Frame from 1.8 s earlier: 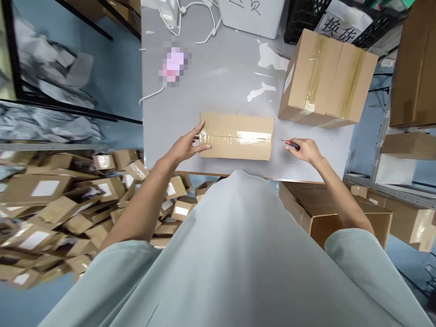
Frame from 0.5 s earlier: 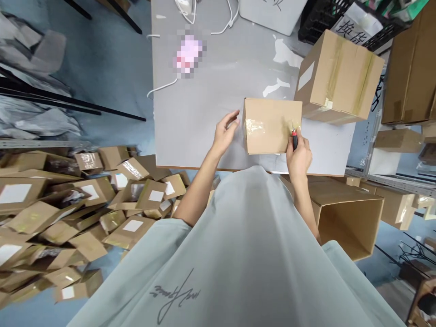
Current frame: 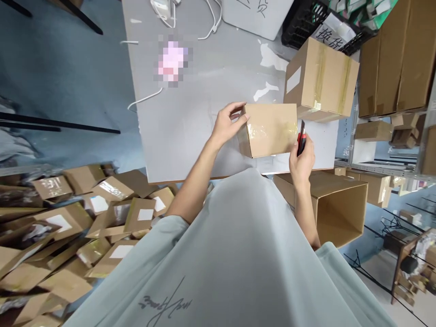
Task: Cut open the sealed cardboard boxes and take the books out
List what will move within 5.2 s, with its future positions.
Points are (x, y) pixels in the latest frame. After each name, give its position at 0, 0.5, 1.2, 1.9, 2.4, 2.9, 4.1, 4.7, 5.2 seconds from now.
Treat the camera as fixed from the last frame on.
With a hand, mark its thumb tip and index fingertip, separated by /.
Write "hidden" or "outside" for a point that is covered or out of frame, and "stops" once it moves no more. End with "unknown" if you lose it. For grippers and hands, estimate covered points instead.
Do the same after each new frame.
small taped cardboard box: (270, 130) (271, 128) (269, 128) (269, 133) (269, 132) (269, 129) (266, 128) (267, 127) (259, 131)
red and black utility knife: (301, 139) (257, 142) (245, 133) (248, 147) (266, 164) (303, 151) (296, 130) (296, 147) (292, 139)
left hand: (249, 117)/(247, 105) (247, 119)/(246, 109) (248, 120)/(246, 110) (247, 124)/(244, 112) (246, 123)/(240, 108) (294, 135)/(295, 127) (291, 134)/(293, 125) (290, 134)/(291, 127) (272, 136)/(269, 126)
right hand: (295, 143)/(300, 131) (255, 147)/(254, 132) (251, 147)/(249, 131) (254, 163)/(250, 144) (273, 174)/(267, 157) (305, 157)/(301, 143) (297, 137)/(294, 121) (301, 157)/(293, 142) (290, 137)/(286, 140)

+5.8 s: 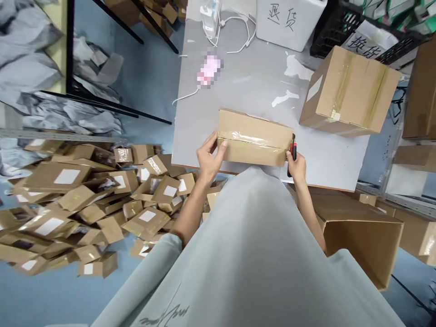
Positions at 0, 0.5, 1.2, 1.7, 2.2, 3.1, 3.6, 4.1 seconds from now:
small taped cardboard box: (255, 140) (273, 145) (268, 142) (269, 140) (270, 141) (256, 144) (256, 145) (274, 148)
red and black utility knife: (293, 151) (309, 150) (256, 146) (252, 143) (272, 144) (318, 145) (293, 152) (305, 150)
left hand: (226, 142)/(223, 130) (249, 149)/(247, 139) (249, 150)/(248, 134) (249, 149)/(247, 133) (248, 147)/(245, 134) (230, 144)/(222, 133) (223, 138)/(221, 136) unknown
right hand: (288, 151)/(286, 156) (305, 153)/(307, 150) (255, 150)/(263, 148) (258, 143)/(259, 143) (275, 148)/(276, 147) (315, 146)/(310, 147) (290, 152)/(285, 158) (302, 149)/(302, 144)

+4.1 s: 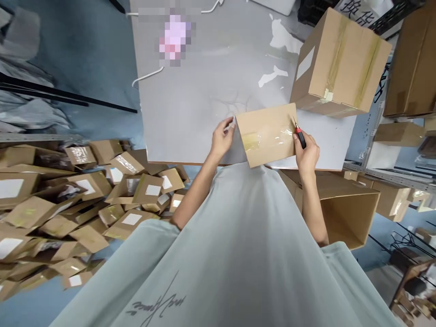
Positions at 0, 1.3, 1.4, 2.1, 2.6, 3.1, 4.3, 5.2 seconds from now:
small taped cardboard box: (267, 134) (263, 131) (263, 130) (263, 132) (265, 130) (265, 127) (264, 128) (240, 128)
red and black utility knife: (300, 135) (237, 146) (233, 141) (277, 152) (303, 151) (316, 142) (307, 145) (300, 143)
right hand: (298, 134)/(296, 129) (248, 155)/(251, 139) (247, 156)/(251, 138) (280, 157)/(283, 147) (297, 151)/(293, 157) (302, 146)/(296, 144) (300, 155)/(292, 155) (294, 148)/(299, 142)

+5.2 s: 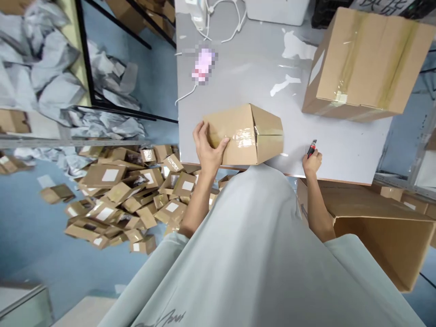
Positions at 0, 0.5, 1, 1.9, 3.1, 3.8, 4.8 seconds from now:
small taped cardboard box: (244, 135) (231, 140) (264, 141) (265, 136) (277, 149) (252, 167) (252, 167)
blue children's book set: hidden hidden hidden (271, 139) (285, 145) (273, 136) (261, 133)
left hand: (228, 138)/(208, 122) (195, 134)/(199, 138) (239, 132)/(243, 133) (235, 169)/(238, 163) (275, 149)/(278, 150) (261, 135)/(259, 131) (229, 138)/(228, 119)
right hand: (307, 155)/(314, 149) (267, 137)/(270, 133) (297, 148)/(303, 143) (285, 122)/(299, 102) (308, 162)/(310, 150) (296, 148)/(295, 136) (276, 152)/(277, 142)

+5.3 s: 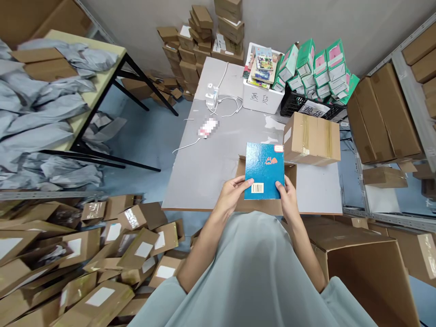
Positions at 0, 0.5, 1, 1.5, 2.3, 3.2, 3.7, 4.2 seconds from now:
blue children's book set: (264, 171) (271, 166) (268, 177) (268, 171) (273, 178) (256, 175) (283, 160) (291, 145)
left hand: (256, 181)/(254, 179) (270, 192)/(273, 183) (255, 185)/(254, 179) (265, 184)/(258, 175) (264, 178)/(261, 171) unknown
right hand: (276, 180)/(274, 171) (267, 175)/(265, 176) (283, 178)/(273, 172) (280, 180)/(281, 168) (283, 178)/(279, 175) (256, 192)/(243, 181) (274, 167)/(272, 165) (294, 143)/(280, 149)

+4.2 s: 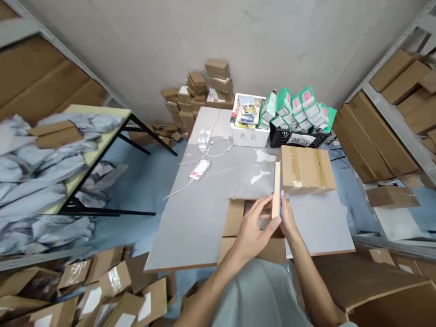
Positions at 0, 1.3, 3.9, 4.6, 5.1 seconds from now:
small taped cardboard box: (251, 232) (251, 232) outside outside hidden
blue children's book set: (277, 191) (249, 111) stops
left hand: (279, 215)/(276, 194) (238, 133)/(235, 130) outside (234, 250)/(235, 243) (309, 193)/(308, 185)
right hand: (280, 187)/(269, 191) (259, 136)/(260, 135) outside (271, 253)/(268, 244) (317, 185)/(325, 180)

